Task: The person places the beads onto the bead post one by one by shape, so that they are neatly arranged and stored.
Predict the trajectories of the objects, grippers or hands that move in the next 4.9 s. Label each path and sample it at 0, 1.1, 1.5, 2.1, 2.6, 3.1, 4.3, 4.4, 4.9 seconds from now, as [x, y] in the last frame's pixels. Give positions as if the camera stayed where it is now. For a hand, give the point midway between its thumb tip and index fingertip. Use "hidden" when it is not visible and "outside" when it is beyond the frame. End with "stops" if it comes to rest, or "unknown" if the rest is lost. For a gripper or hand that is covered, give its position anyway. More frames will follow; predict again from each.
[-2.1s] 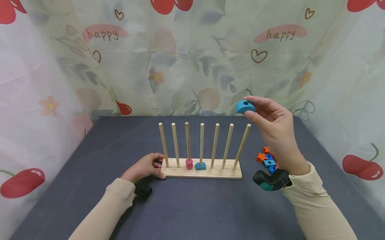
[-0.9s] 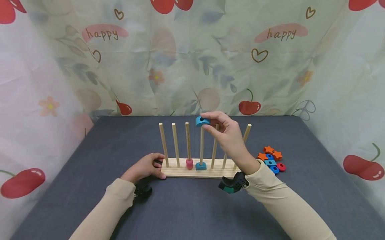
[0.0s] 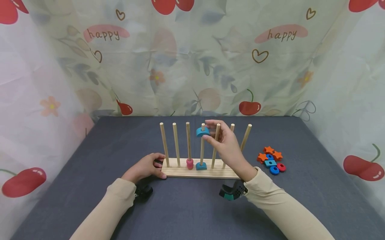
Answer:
light blue arch-shaped bead: [203, 132] [201, 162] stops
right hand: [204, 129] [202, 159] [203, 160] [202, 161] [206, 164] [223, 173] [266, 158] [265, 159] [264, 162]

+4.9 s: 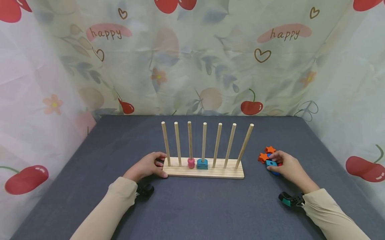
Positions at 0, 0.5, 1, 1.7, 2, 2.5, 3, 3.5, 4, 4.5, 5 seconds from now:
light blue arch-shaped bead: [271, 163] [272, 161] [268, 140] [267, 120] [249, 120] [220, 120] [208, 119] [205, 125] [203, 146] [202, 159] [203, 159]
right hand: [265, 162] [264, 160] [264, 142] [262, 121] [249, 121] [221, 119] [208, 120] [206, 125] [204, 145] [203, 158] [203, 159]

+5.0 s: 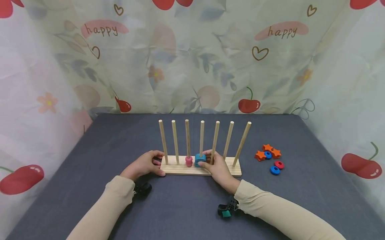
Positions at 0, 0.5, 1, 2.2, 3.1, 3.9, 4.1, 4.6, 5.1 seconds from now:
red round bead: [279, 165] [279, 165] [279, 165] [279, 165] [279, 165] [279, 163] [280, 159] [272, 141] [263, 124]
right hand: [200, 157] [200, 157] [203, 159] [246, 159] [275, 160] [273, 160] [274, 157] [267, 138] [261, 124]

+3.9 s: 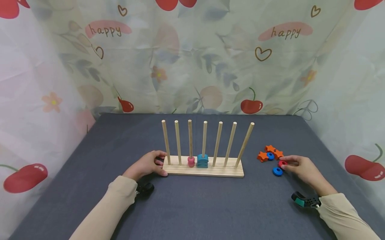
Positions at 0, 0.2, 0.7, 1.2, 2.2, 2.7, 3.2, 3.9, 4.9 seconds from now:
red round bead: [282, 164] [283, 160] [275, 142] [267, 125] [233, 113] [223, 119] [221, 123] [218, 141] [214, 162]
right hand: [276, 161] [276, 158] [269, 139] [264, 125] [231, 114] [222, 119] [220, 123] [218, 139] [214, 158]

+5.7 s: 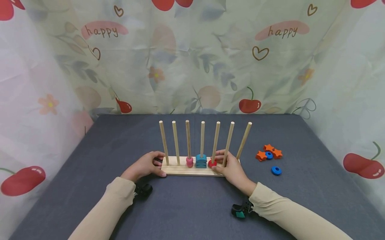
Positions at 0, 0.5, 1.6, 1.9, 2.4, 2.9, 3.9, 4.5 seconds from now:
blue round bead: [277, 171] [277, 171] [277, 171] [277, 171] [277, 171] [275, 169] [261, 132] [247, 117]
right hand: [213, 159] [213, 159] [262, 162] [270, 163] [269, 167] [268, 166] [257, 130] [243, 116]

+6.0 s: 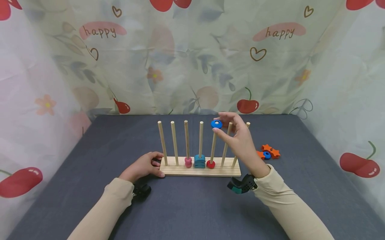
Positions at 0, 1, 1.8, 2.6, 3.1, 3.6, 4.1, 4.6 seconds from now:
blue round bead: [217, 124] [214, 146] [212, 159] stops
right hand: [216, 122] [213, 143] [211, 155] [211, 158] [212, 158] [222, 166] [242, 166] [261, 148]

